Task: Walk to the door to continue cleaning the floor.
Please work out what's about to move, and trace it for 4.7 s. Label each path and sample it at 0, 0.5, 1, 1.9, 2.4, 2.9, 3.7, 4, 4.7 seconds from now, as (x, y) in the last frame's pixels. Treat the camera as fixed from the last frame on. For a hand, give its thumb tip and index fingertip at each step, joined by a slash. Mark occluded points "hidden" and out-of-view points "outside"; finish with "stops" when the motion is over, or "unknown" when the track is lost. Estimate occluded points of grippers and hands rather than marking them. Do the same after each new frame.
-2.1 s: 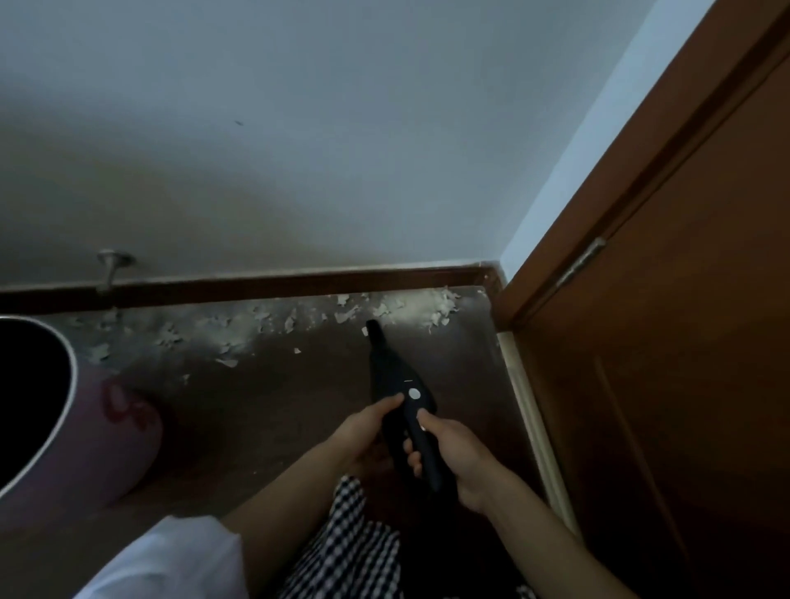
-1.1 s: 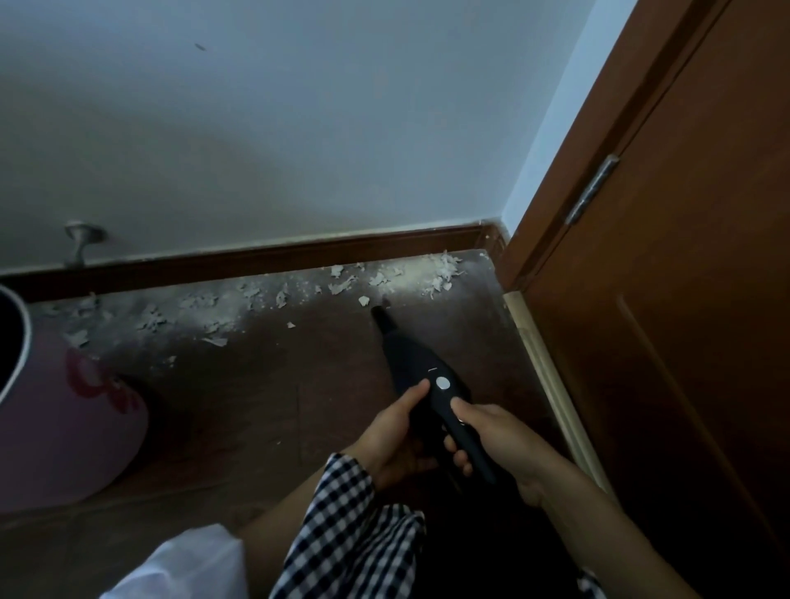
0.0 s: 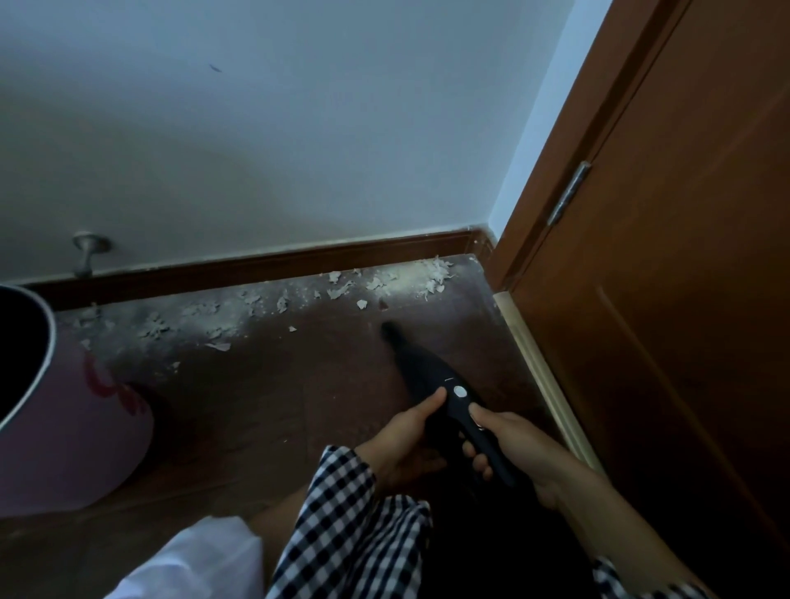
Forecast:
black handheld vacuum cleaner: (449, 393) (409, 365) (440, 394) (441, 374) (474, 352) (485, 312) (471, 292) (459, 293) (425, 294)
left hand: (450, 389)/(466, 417) (411, 361)/(430, 392) (439, 392)/(461, 423) (434, 370)/(452, 405) (472, 350)/(481, 377) (480, 309)/(486, 335) (466, 291)/(473, 315) (453, 293)/(463, 316) (417, 295)/(434, 321)
right hand: (465, 405)/(455, 432) (424, 373)/(416, 400) (456, 406)/(444, 435) (452, 383)/(437, 409) (487, 360)/(470, 384) (495, 321)/(474, 337) (482, 299)/(459, 317) (469, 300)/(448, 319) (437, 302)/(415, 325)

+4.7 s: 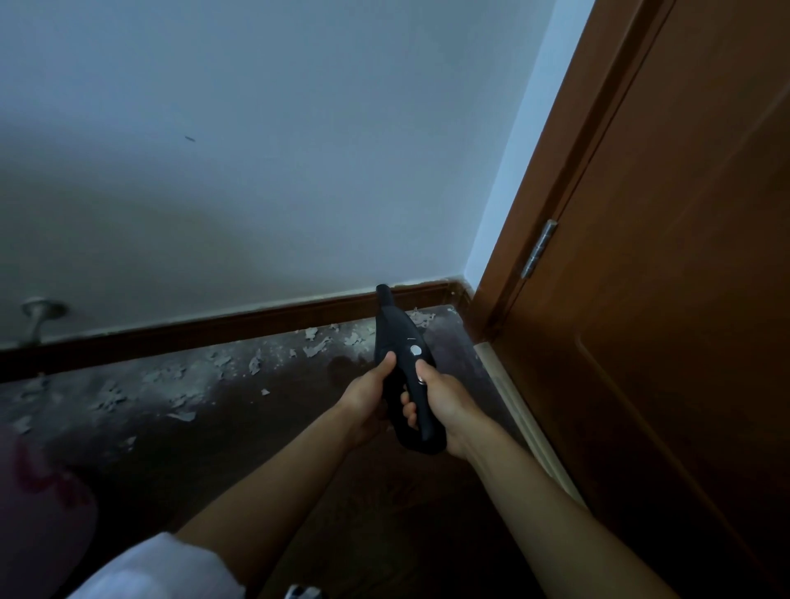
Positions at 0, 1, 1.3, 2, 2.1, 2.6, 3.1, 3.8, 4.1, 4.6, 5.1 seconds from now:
black handheld vacuum cleaner: (405, 353) (357, 366) (333, 372) (284, 384) (272, 387) (225, 394) (190, 399) (92, 453) outside outside outside
pink trash bin: (37, 506) (37, 506) (37, 506) (37, 506) (37, 506) (37, 506) (37, 506) outside outside outside outside
left hand: (396, 355)/(415, 381) (347, 367)/(369, 395) (323, 376)/(346, 403) (275, 388)/(297, 418) (265, 391)/(288, 419) (217, 400)/(244, 429) (181, 408)/(211, 433) (52, 470)/(17, 471) outside outside outside
right hand: (417, 362)/(396, 387) (367, 373)/(347, 405) (342, 381)/(321, 414) (293, 395)/(275, 431) (282, 396)/(263, 435) (234, 404)/(218, 443) (197, 409)/(183, 448) (118, 459)/(113, 495) outside outside outside

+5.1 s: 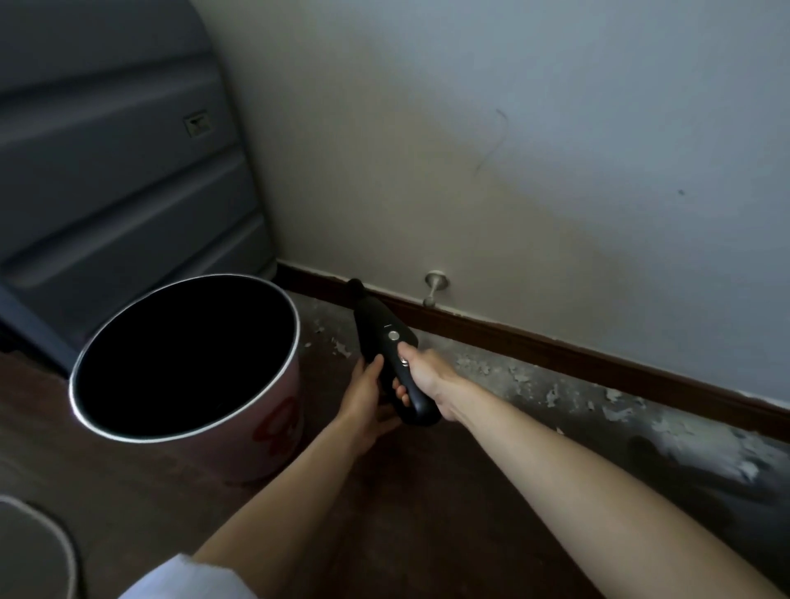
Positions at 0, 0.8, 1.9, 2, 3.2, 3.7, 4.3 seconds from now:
black handheld vacuum cleaner: (386, 341) (430, 362) (471, 385) (472, 387) (528, 405) (432, 442) (383, 411)
left hand: (383, 359)/(381, 350) (427, 374)/(420, 359) (461, 393)/(464, 377) (461, 394)/(466, 379) (507, 408)/(518, 396) (434, 426)/(419, 434) (373, 404)/(410, 415)
right hand: (401, 343)/(391, 373) (448, 364)/(430, 388) (480, 386)/(461, 402) (480, 388)/(461, 404) (537, 404)/(523, 429) (454, 429)/(456, 468) (399, 399)/(401, 435)

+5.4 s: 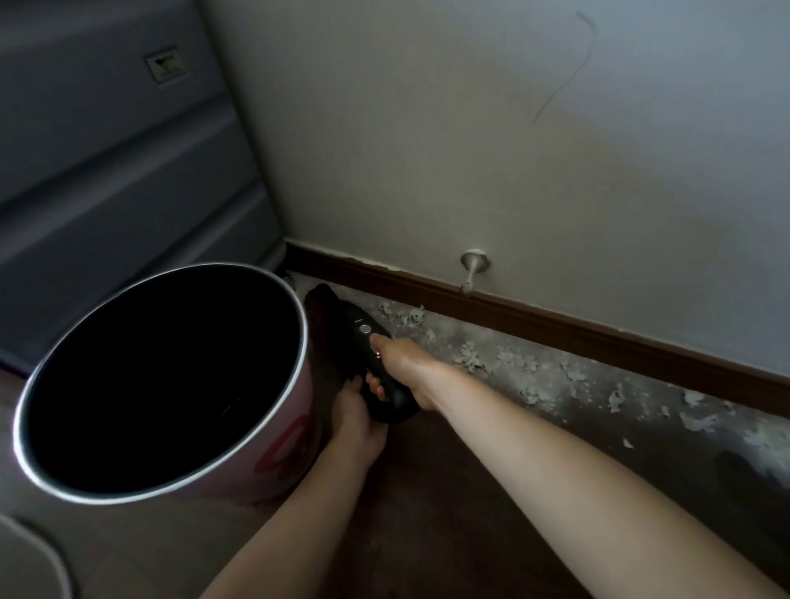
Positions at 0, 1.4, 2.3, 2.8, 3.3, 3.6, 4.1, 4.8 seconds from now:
black handheld vacuum cleaner: (358, 342) (363, 349) (393, 366) (417, 377) (438, 390) (451, 396) (478, 412) (526, 434)
left hand: (366, 373)/(374, 365) (366, 387)/(370, 366) (389, 409)/(398, 391) (410, 421)/(416, 403) (428, 435)/(435, 414) (441, 443)/(451, 423) (466, 461)/(472, 436) (511, 486)/(522, 455)
right hand: (370, 337)/(366, 361) (375, 338)/(369, 372) (409, 361)/(394, 395) (434, 370)/(419, 397) (456, 382)/(441, 406) (472, 391)/(455, 417) (501, 408)/(483, 431) (555, 438)/(530, 462)

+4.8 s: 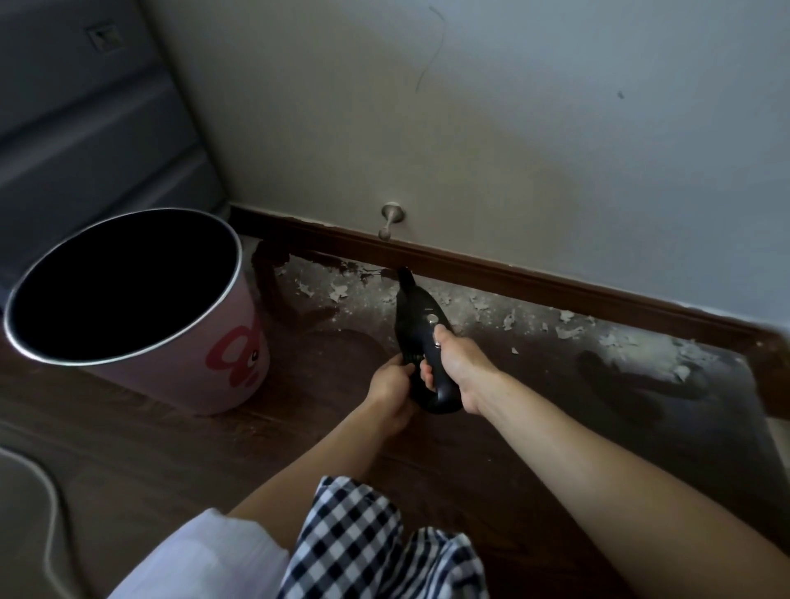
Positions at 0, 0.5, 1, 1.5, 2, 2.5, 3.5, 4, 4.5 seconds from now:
black handheld vacuum cleaner: (422, 332) (430, 343) (441, 370) (433, 378) (385, 357) (412, 360) (348, 328) (318, 300) (362, 315)
left hand: (413, 373)/(423, 353) (423, 385)/(437, 365) (437, 411)/(454, 386) (432, 420)/(447, 393) (391, 399)/(400, 371) (410, 400)/(424, 371) (359, 365)/(357, 339) (327, 333)/(319, 311) (368, 346)/(361, 318)
right hand: (436, 327)/(424, 351) (444, 338)/(431, 361) (461, 364)/(445, 397) (451, 369)/(438, 404) (402, 348)/(395, 383) (429, 353)/(416, 387) (361, 317)/(358, 349) (330, 290)/(327, 320) (375, 307)/(369, 337)

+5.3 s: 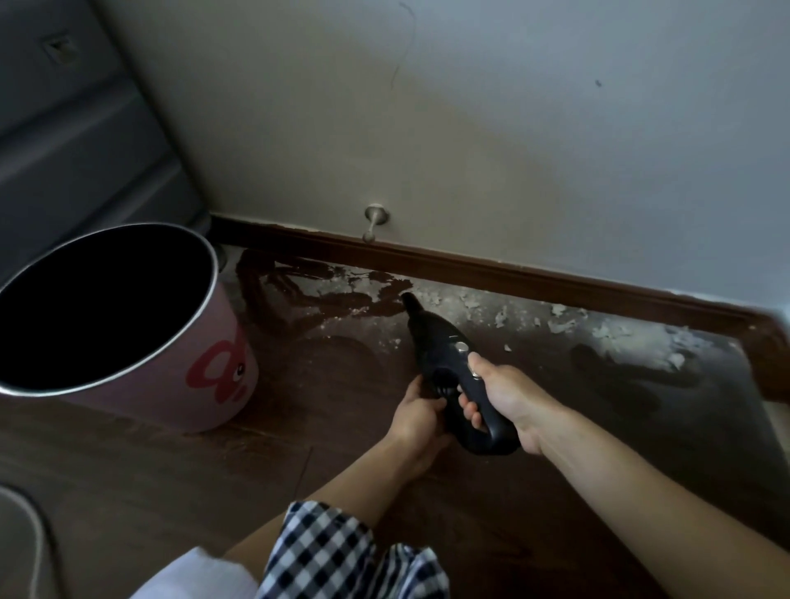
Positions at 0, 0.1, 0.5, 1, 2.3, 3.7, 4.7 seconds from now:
black handheld vacuum cleaner: (448, 363) (459, 368) (477, 370) (488, 378) (512, 412) (469, 398) (433, 406)
left hand: (443, 405)/(434, 370) (453, 410)/(448, 373) (467, 410)/(466, 374) (478, 419)/(476, 381) (504, 455)/(497, 413) (459, 346)/(460, 359) (424, 354)/(404, 352)
right hand: (468, 354)/(453, 391) (479, 359)/(464, 393) (498, 361)/(480, 397) (509, 371)/(490, 406) (537, 402)/(521, 440) (520, 414)/(505, 456) (461, 414)/(458, 469)

